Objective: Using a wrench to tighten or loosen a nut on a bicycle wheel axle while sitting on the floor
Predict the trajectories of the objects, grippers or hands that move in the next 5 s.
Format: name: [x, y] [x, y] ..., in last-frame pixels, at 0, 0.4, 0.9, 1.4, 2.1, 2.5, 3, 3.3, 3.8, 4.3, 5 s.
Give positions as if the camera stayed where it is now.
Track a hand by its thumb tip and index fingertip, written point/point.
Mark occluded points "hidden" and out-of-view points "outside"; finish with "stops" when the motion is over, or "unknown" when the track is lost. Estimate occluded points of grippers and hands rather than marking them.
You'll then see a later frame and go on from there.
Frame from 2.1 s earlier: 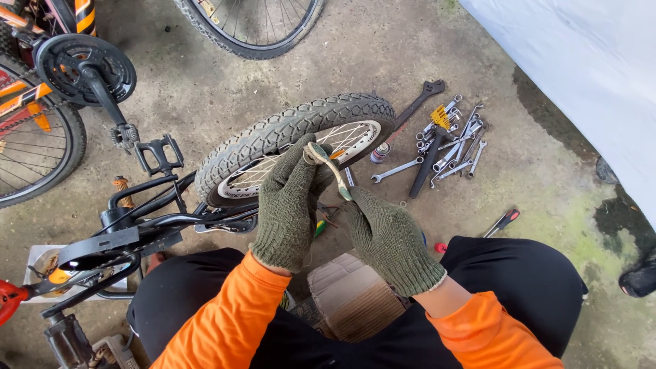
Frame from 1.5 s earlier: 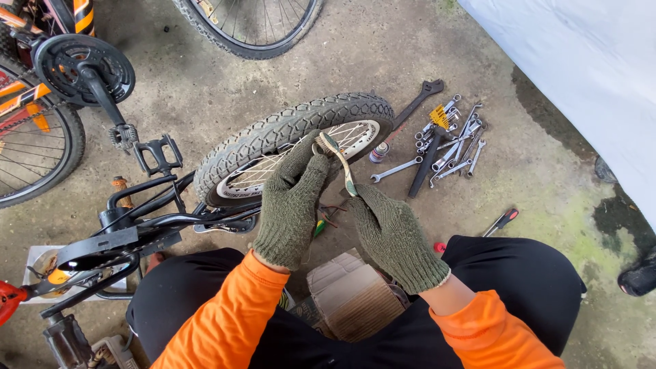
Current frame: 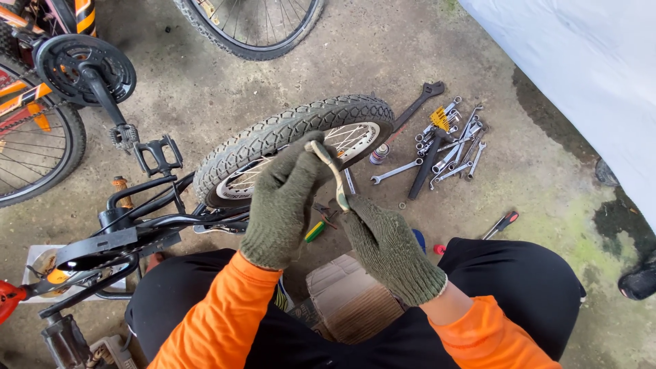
metal axle nut: [310, 147] [304, 144] [298, 144] [316, 147] [316, 149] [311, 147] [293, 146] [302, 147] [310, 150] [306, 146] [304, 144]
left hand: [309, 150]/[317, 135] [302, 151]/[307, 132] [303, 147]/[311, 128] [317, 156]/[325, 141] [320, 158]/[324, 141] [311, 156]/[317, 137] [296, 151]/[305, 134] [303, 153]/[310, 135] [312, 155]/[318, 141] [308, 153]/[315, 136] [308, 148]/[317, 132]

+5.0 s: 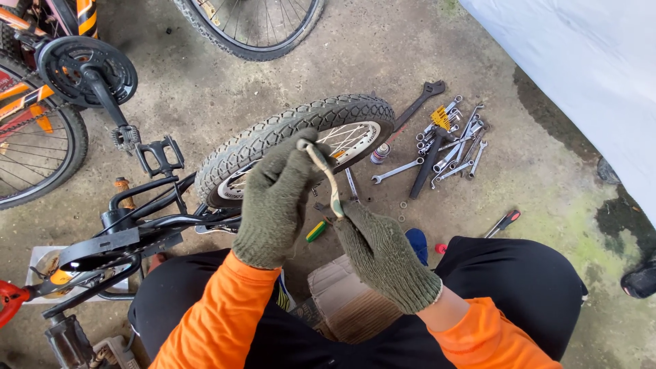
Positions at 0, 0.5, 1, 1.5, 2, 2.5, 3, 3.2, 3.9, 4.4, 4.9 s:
old toothbrush: [333, 184] [336, 179] [335, 178] [331, 187] [339, 174] [333, 181] [339, 172] [332, 183] [331, 181] [322, 192] [352, 165]
metal axle nut: [302, 145] [300, 145] [308, 148] [294, 146] [311, 149] [302, 141] [310, 147] [298, 141] [302, 147] [264, 132] [339, 188]
left hand: [306, 148]/[314, 133] [305, 150]/[315, 131] [309, 152]/[317, 135] [296, 150]/[306, 134] [313, 157]/[320, 142] [310, 151]/[314, 129] [314, 153]/[320, 137] [302, 150]/[308, 133] [301, 154]/[309, 136] [263, 136]/[274, 121] [341, 194]/[341, 175]
right hand: [340, 228]/[333, 208] [342, 219]/[336, 202] [341, 224]/[336, 203] [338, 228]/[332, 210] [343, 219]/[339, 198] [339, 222]/[336, 202] [344, 219]/[340, 191] [341, 222]/[336, 201] [340, 226]/[334, 202] [341, 228]/[332, 214] [348, 203]/[349, 174]

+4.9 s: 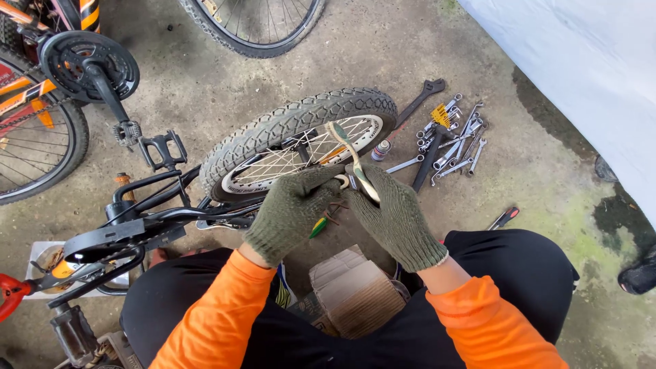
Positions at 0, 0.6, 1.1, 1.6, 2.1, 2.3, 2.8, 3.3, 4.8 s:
old toothbrush: [355, 159] [337, 166] [326, 174] [323, 171] [325, 170] [328, 171] [333, 173] [377, 172] [353, 191]
left hand: [343, 188]/[343, 169] [312, 177]/[319, 160] [304, 193]/[303, 183] [314, 220]/[310, 218] [319, 217]/[313, 203] [320, 216]/[310, 202] [325, 212]/[312, 204] [365, 202]/[354, 180] [350, 196]/[354, 192]
right hand: [350, 197]/[352, 168] [339, 195]/[340, 178] [328, 192]/[331, 179] [324, 188]/[327, 179] [324, 193]/[327, 187] [326, 195]/[327, 188] [329, 199]/[329, 190] [361, 194]/[358, 182] [386, 237]/[394, 237]

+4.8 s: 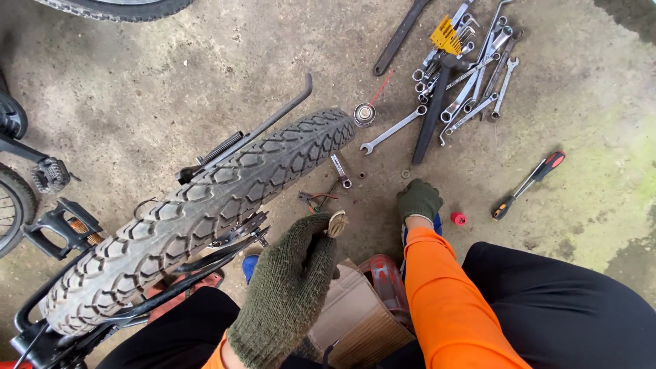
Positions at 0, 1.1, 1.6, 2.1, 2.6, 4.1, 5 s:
old toothbrush: [334, 228] [323, 272] [299, 312] [303, 321] [330, 331] [302, 343] [299, 340]
left hand: [330, 243]/[338, 223] [343, 246]/[337, 228] [323, 298]/[322, 273] [305, 295]/[309, 260] [266, 324]/[272, 270] [256, 329]/[266, 284] [251, 321]/[264, 277]
right hand: [404, 194]/[412, 191] [351, 255]/[357, 230] [328, 339]/[331, 287] [337, 362]/[314, 318] outside/[340, 346] outside/[313, 361] outside/[310, 356]

